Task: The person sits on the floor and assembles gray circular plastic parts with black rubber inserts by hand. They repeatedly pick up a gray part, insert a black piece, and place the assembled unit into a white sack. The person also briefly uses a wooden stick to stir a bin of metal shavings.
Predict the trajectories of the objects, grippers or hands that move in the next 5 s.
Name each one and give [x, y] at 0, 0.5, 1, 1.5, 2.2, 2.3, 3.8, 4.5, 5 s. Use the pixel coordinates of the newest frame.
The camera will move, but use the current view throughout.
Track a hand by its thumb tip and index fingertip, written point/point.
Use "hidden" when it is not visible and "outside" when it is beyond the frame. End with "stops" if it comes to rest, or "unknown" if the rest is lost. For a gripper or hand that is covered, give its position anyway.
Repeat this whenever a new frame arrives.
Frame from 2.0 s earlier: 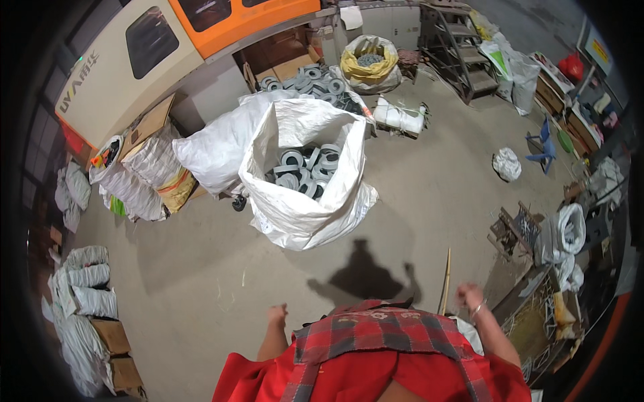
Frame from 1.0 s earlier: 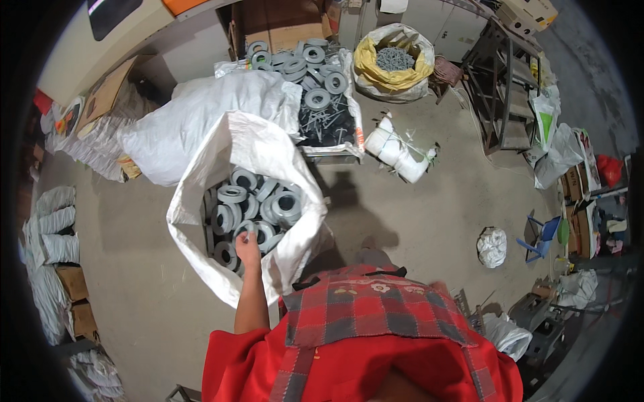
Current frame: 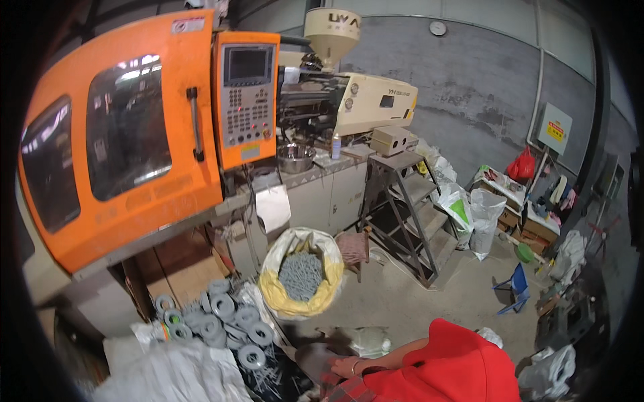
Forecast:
gray plastic ring: [252, 357] [252, 357] [252, 357] [252, 357] [252, 357] [252, 357] [255, 380] [260, 364] [265, 363]
black rubber insert: hidden hidden hidden hidden hidden hidden [253, 348] [270, 360] [266, 358]
left hand: [261, 385]/[246, 385] [249, 342]/[228, 338] outside outside [284, 387]/[273, 389] [285, 382]/[274, 385] [257, 373]/[258, 375] [261, 366]/[260, 364] [263, 366]/[263, 364]
right hand: [338, 378]/[336, 372] [335, 322]/[335, 317] [318, 325]/[312, 324] [313, 350]/[313, 356] [280, 351]/[275, 350] [272, 350]/[268, 349] [251, 341]/[244, 341] [279, 364]/[255, 359] [274, 361]/[254, 356]

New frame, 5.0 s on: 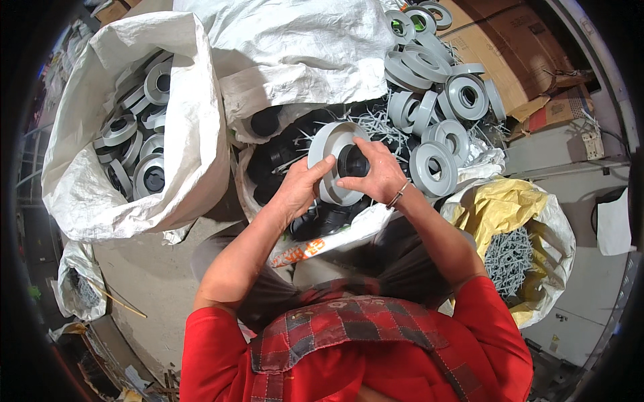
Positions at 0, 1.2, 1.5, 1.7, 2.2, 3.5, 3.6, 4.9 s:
gray plastic ring: [338, 163] [338, 167] [341, 173] [342, 172] [278, 141] [278, 141] [278, 141] hidden
gray plastic ring: [434, 168] [434, 168] [434, 168] [434, 168] [405, 165] [336, 157] [337, 161] [284, 146]
black rubber insert: [352, 163] [351, 173] [354, 173] [356, 177] [278, 141] [278, 141] [278, 141] hidden
black rubber insert: hidden hidden hidden hidden hidden [354, 154] [355, 159] [286, 148]
left hand: [329, 154]/[336, 157] [345, 188]/[338, 162] [338, 185]/[337, 169] [348, 194]/[339, 165] [339, 177]/[321, 170] [328, 159]/[338, 158] [328, 161]/[337, 159] [328, 160]/[313, 148]
right hand: [343, 185]/[358, 141] [350, 161]/[339, 176] [344, 187]/[356, 168] [351, 165]/[345, 181] [396, 199]/[396, 176] [348, 176]/[358, 136] [350, 181]/[357, 138] [436, 103]/[431, 107]

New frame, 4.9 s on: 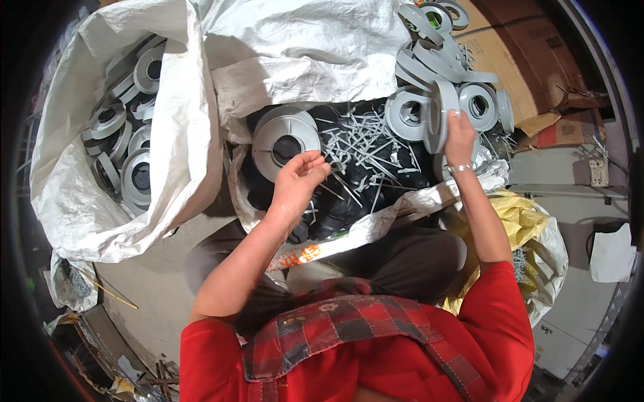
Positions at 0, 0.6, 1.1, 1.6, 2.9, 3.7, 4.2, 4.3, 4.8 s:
gray plastic ring: [443, 116] [306, 146] [331, 166] [351, 192] [345, 197] [344, 194] [333, 166] [339, 159] [291, 160]
gray plastic ring: [411, 114] [411, 114] [411, 114] [411, 114] [411, 114] [411, 114] [411, 114] [411, 114] [393, 119]
black rubber insert: hidden hidden [364, 150] [364, 188] [352, 201] [350, 198] [346, 167] [347, 169] [292, 156]
left hand: [332, 167]/[315, 149] [317, 150]/[309, 144] [332, 155]/[337, 150] [336, 172]/[349, 172] [340, 171]/[345, 178] [338, 171]/[338, 178] [338, 174]/[331, 164] [340, 187]/[322, 153] [322, 154]/[321, 151]
right hand: [452, 112]/[445, 114] [394, 158]/[394, 157] [377, 168]/[382, 166] [375, 201]/[358, 167] [360, 203]/[352, 190] [355, 207]/[344, 178] [344, 181]/[352, 163] [347, 169]/[340, 164] [393, 140]/[393, 120]

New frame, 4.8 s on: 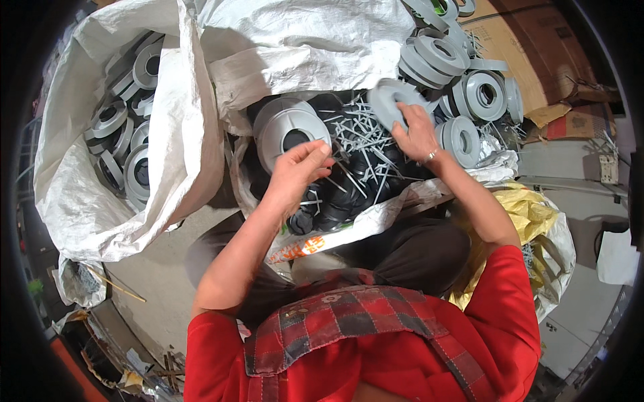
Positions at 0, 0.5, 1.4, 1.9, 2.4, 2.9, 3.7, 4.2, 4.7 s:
gray plastic ring: [399, 107] [321, 148] [349, 156] [353, 165] [352, 163] [350, 149] [272, 110] stops
gray plastic ring: [441, 54] [441, 54] [441, 54] [441, 54] [441, 54] [441, 54] [340, 128] [327, 128] [356, 143]
black rubber insert: hidden hidden [363, 154] [367, 164] [368, 164] [365, 151] [269, 108] stops
black rubber insert: hidden hidden hidden hidden hidden hidden hidden [396, 143] [362, 162]
left hand: [323, 144]/[323, 141] [326, 149]/[325, 141] [337, 149]/[341, 151] [333, 144]/[346, 148] [345, 157]/[352, 149] [350, 167]/[343, 146] [328, 124]/[338, 126] [344, 131]/[333, 127] [334, 133]/[350, 131]
right hand: [398, 129]/[399, 108] [399, 157]/[392, 150] [363, 178]/[365, 128] [387, 185]/[360, 146] [373, 183]/[361, 145] [364, 159]/[364, 141] [380, 150]/[373, 124] [405, 137]/[403, 128] [363, 154]/[371, 116]

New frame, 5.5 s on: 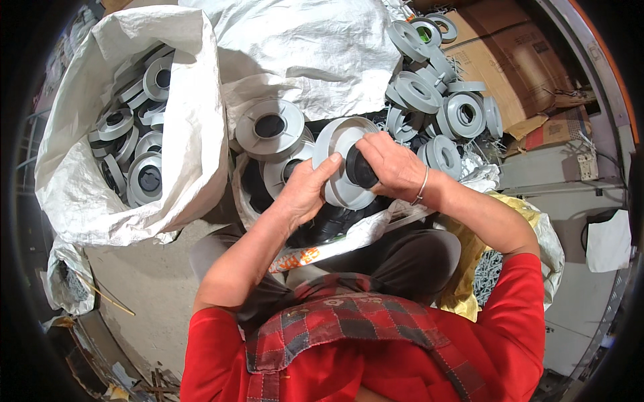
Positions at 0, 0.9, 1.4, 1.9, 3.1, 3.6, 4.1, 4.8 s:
gray plastic ring: [347, 163] [270, 91] [258, 107] stops
gray plastic ring: [418, 91] [420, 90] [323, 131] [349, 148] [260, 81] stops
gray plastic ring: hidden hidden [411, 91] [411, 91] [408, 94] [335, 140] [318, 136] [326, 139]
black rubber insert: [362, 165] [258, 98] [254, 100] [254, 100] [254, 100] [254, 100] hidden hidden
black rubber insert: hidden hidden hidden [362, 148] [258, 81] stops
left hand: [336, 154]/[347, 156] [311, 134]/[276, 99] [329, 142]/[325, 141] [333, 140]/[338, 138] [298, 127]/[265, 86] [318, 131]/[326, 135] [320, 134]/[320, 139] [337, 143]/[333, 140]
right hand: [372, 183]/[361, 143] [407, 107]/[420, 92] [366, 164]/[360, 143] [364, 137]/[368, 130] [394, 95]/[407, 80] [373, 140]/[367, 124] [382, 176]/[377, 165] [380, 159]/[388, 149]

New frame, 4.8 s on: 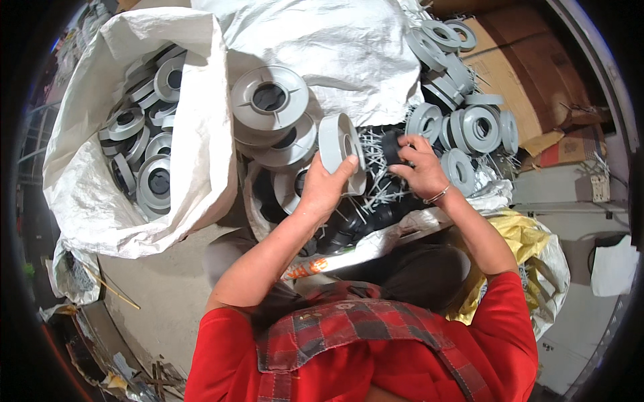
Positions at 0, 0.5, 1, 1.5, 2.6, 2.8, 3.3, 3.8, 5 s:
gray plastic ring: [342, 153] [363, 170] [358, 154] [275, 88] [267, 92] stops
gray plastic ring: [458, 171] [458, 171] [458, 171] [463, 167] [373, 177] [377, 182] [372, 169] [313, 181] [313, 181]
gray plastic ring: hidden hidden hidden [452, 177] [452, 177] [452, 177] [452, 177] [380, 169] [376, 189]
black rubber insert: [393, 148] [379, 171] [375, 158] [269, 88] [263, 90] stops
black rubber insert: hidden hidden hidden hidden [388, 181] [392, 186] [366, 164] [315, 184] [315, 184]
left hand: [353, 157]/[348, 152] [352, 163]/[362, 161] [365, 180]/[359, 155] [318, 137]/[310, 106] [366, 174]/[372, 168] [369, 178]/[378, 172] [373, 211]/[374, 170] [357, 160]/[363, 165] [367, 175]/[377, 180]
right hand: [395, 173]/[404, 164] [381, 194]/[374, 151] [375, 169]/[371, 154] [445, 164]/[459, 160] [386, 202]/[380, 168] [388, 203]/[387, 168] [404, 168]/[409, 182] [395, 199]/[394, 174] [399, 210]/[385, 174]

